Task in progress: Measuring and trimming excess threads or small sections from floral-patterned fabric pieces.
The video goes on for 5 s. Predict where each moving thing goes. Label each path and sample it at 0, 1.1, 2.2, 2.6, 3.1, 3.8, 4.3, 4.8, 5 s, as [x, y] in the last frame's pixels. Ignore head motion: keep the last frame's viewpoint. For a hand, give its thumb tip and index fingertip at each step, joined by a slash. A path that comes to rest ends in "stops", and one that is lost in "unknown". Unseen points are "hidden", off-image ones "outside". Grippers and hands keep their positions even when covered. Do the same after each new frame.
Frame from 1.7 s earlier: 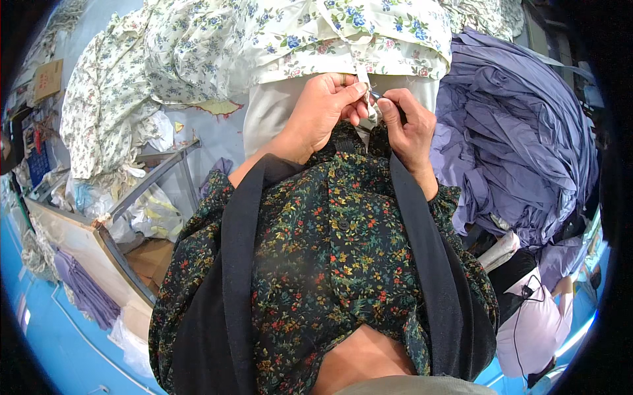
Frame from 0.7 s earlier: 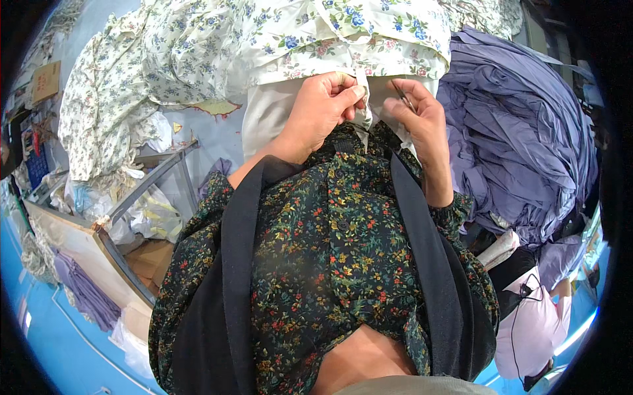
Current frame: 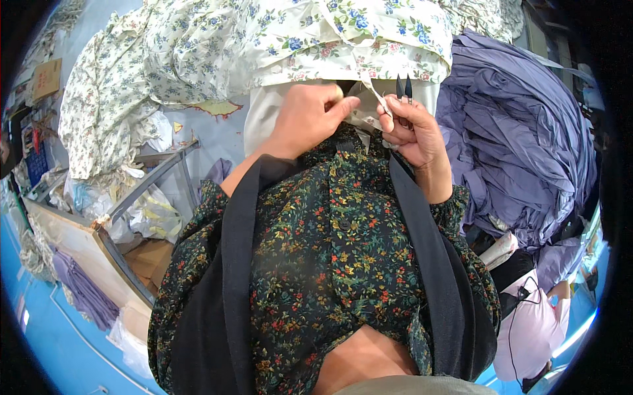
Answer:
small black thread snips: [405, 95] [363, 54] [380, 64] [383, 61] [396, 58] [374, 62] [409, 65] [376, 67] [394, 62]
white blue-flowered fabric piece with ties: [331, 39] [310, 26] stops
left hand: [349, 105]/[342, 101] [350, 60]/[343, 59] [344, 54]/[348, 56] [344, 57]/[347, 60] stops
right hand: [393, 101]/[381, 110] [367, 62]/[382, 64] [375, 64]/[383, 60] [373, 61]/[378, 54] [379, 65]/[374, 64] [368, 66]/[380, 61] [393, 56]/[397, 52] [372, 69]/[379, 62] [378, 74]/[378, 69]

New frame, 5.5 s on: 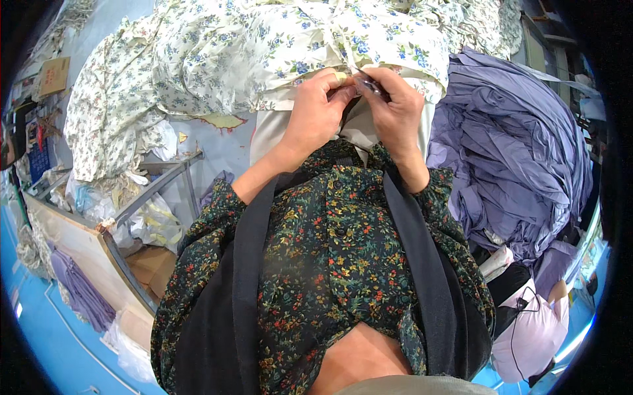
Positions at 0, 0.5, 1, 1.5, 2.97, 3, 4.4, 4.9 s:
small black thread snips: [374, 88] [402, 95] [407, 122] [409, 124] [403, 118] [397, 112] [474, 106] [382, 116]
white blue-flowered fabric piece with ties: [322, 49] [329, 55] [313, 28] [308, 20] [318, 33] [318, 33] [316, 33] [309, 35]
left hand: [352, 90]/[352, 85] [354, 151]/[359, 151] [331, 24]/[358, 31] [336, 54]/[343, 13] [366, 86]/[360, 102] [367, 88]/[362, 103] [353, 95]/[355, 98] [359, 97]/[361, 102]
right hand: [363, 86]/[365, 73] [389, 98]/[374, 108] [385, 127]/[380, 126] [392, 129]/[386, 131] [393, 112]/[388, 110] [388, 113]/[383, 111] [458, 94]/[455, 92] [382, 116]/[383, 120]

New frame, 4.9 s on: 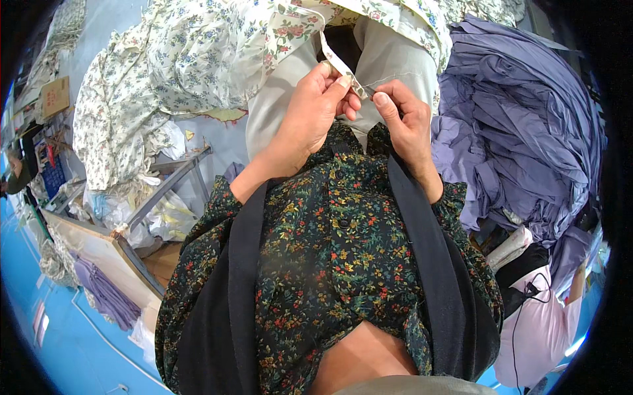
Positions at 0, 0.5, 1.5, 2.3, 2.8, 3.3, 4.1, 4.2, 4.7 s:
small black thread snips: [379, 95] [382, 91] [460, 110] hidden hidden [369, 46] [404, 32] [394, 41] [355, 41]
white blue-flowered fabric piece with ties: [287, 20] [288, 17] [303, 12] outside [296, 7] [300, 24] [298, 16] [295, 17] [290, 19]
left hand: [350, 77]/[353, 82] [362, 81]/[362, 86] [323, 48]/[324, 67] [223, 56]/[211, 38] [94, 121]/[92, 109] [243, 67]/[245, 68] [331, 37]/[331, 36] [333, 37]/[335, 37] [334, 40]/[337, 40]
right hand: [378, 95]/[380, 99] [377, 94]/[374, 99] [440, 102]/[441, 102] unknown

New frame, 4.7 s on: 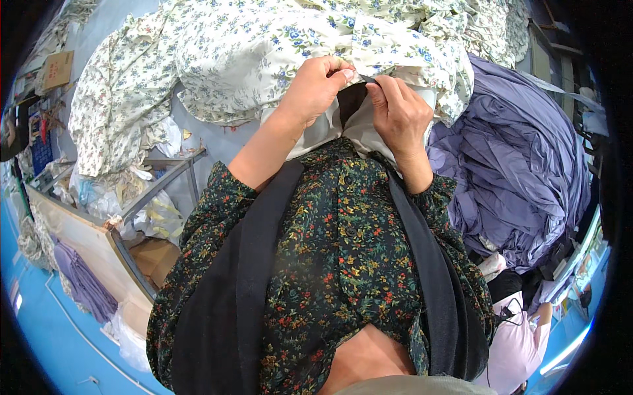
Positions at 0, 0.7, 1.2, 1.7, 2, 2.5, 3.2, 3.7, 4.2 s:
small black thread snips: [372, 81] [400, 79] [383, 68] [417, 111] [385, 88] [379, 86] [392, 96] [397, 109] [381, 91]
left hand: [353, 75]/[354, 74] [355, 81]/[353, 79] [360, 82]/[358, 82] [355, 83]/[355, 83] [359, 84]/[358, 83] [358, 85]/[358, 83] [357, 103]/[355, 111] [351, 74]/[359, 84] [352, 83]/[360, 90]
right hand: [371, 85]/[380, 82] [397, 72]/[391, 74] [365, 74]/[364, 72] [404, 118]/[396, 111] [378, 90]/[392, 86] [378, 89]/[389, 88] [377, 101]/[375, 99] [381, 108]/[380, 108] [374, 92]/[385, 82]

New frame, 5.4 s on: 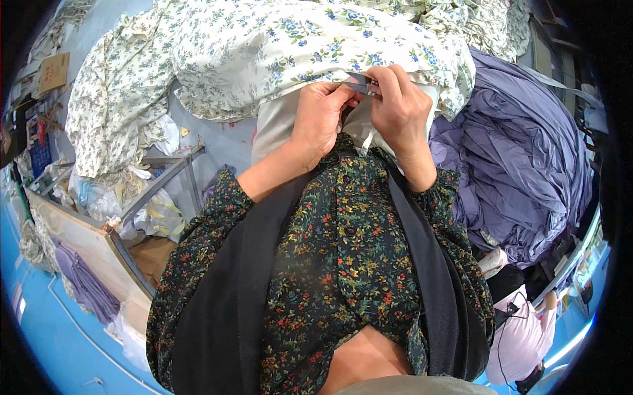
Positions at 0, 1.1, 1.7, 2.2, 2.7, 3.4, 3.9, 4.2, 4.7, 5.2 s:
small black thread snips: [364, 85] [408, 91] [412, 108] [417, 119] [422, 117] [419, 105] [411, 99] [359, 79] [376, 85] [369, 90]
white blue-flowered fabric piece with ties: [316, 47] [315, 44] [320, 38] [322, 37] [335, 35] [342, 34] [339, 36] [326, 39] [317, 46] [312, 53]
left hand: [354, 82]/[360, 89] [353, 77]/[361, 86] [342, 37]/[365, 36] [346, 59]/[359, 27] [333, 21]/outside [380, 84]/[380, 85] [269, 6]/outside [329, 75]/[328, 93] [336, 99]/[342, 105] [337, 83]/[338, 98]
right hand: [377, 82]/[375, 71] [385, 82]/[395, 77] [398, 112]/[394, 109] [405, 120]/[401, 118] [409, 119]/[407, 117] [406, 110]/[399, 102] [395, 106]/[390, 96] [352, 86]/[355, 92] [357, 91]/[355, 89] [354, 97]/[354, 105]

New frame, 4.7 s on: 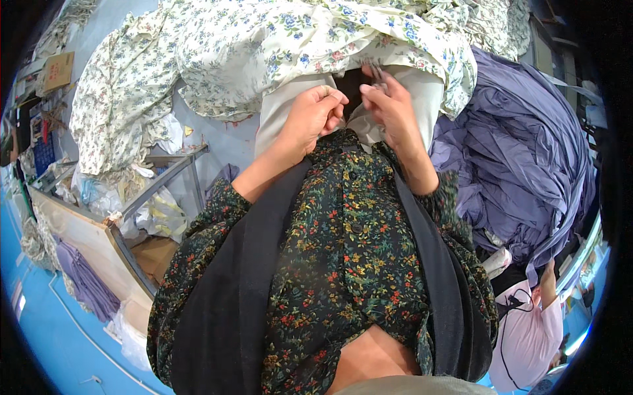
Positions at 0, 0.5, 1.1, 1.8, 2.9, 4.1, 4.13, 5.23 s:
small black thread snips: [380, 79] [373, 83] [390, 102] [373, 89] [379, 93] [366, 76] [366, 76] [371, 73]
white blue-flowered fabric piece with ties: [321, 41] [316, 48] [312, 48] [314, 48] [314, 47] [311, 43] stops
left hand: [340, 93]/[346, 99] [341, 76]/[342, 91] [345, 80]/[347, 89] [344, 85]/[349, 90] [345, 88]/[351, 93] [341, 70]/[343, 68] stops
right hand: [361, 85]/[358, 83] [358, 90]/[358, 98] [380, 96]/[383, 97] [372, 89]/[379, 89] [375, 88]/[368, 95] [363, 80]/[374, 77] [362, 80]/[374, 77] [370, 73]/[378, 71]

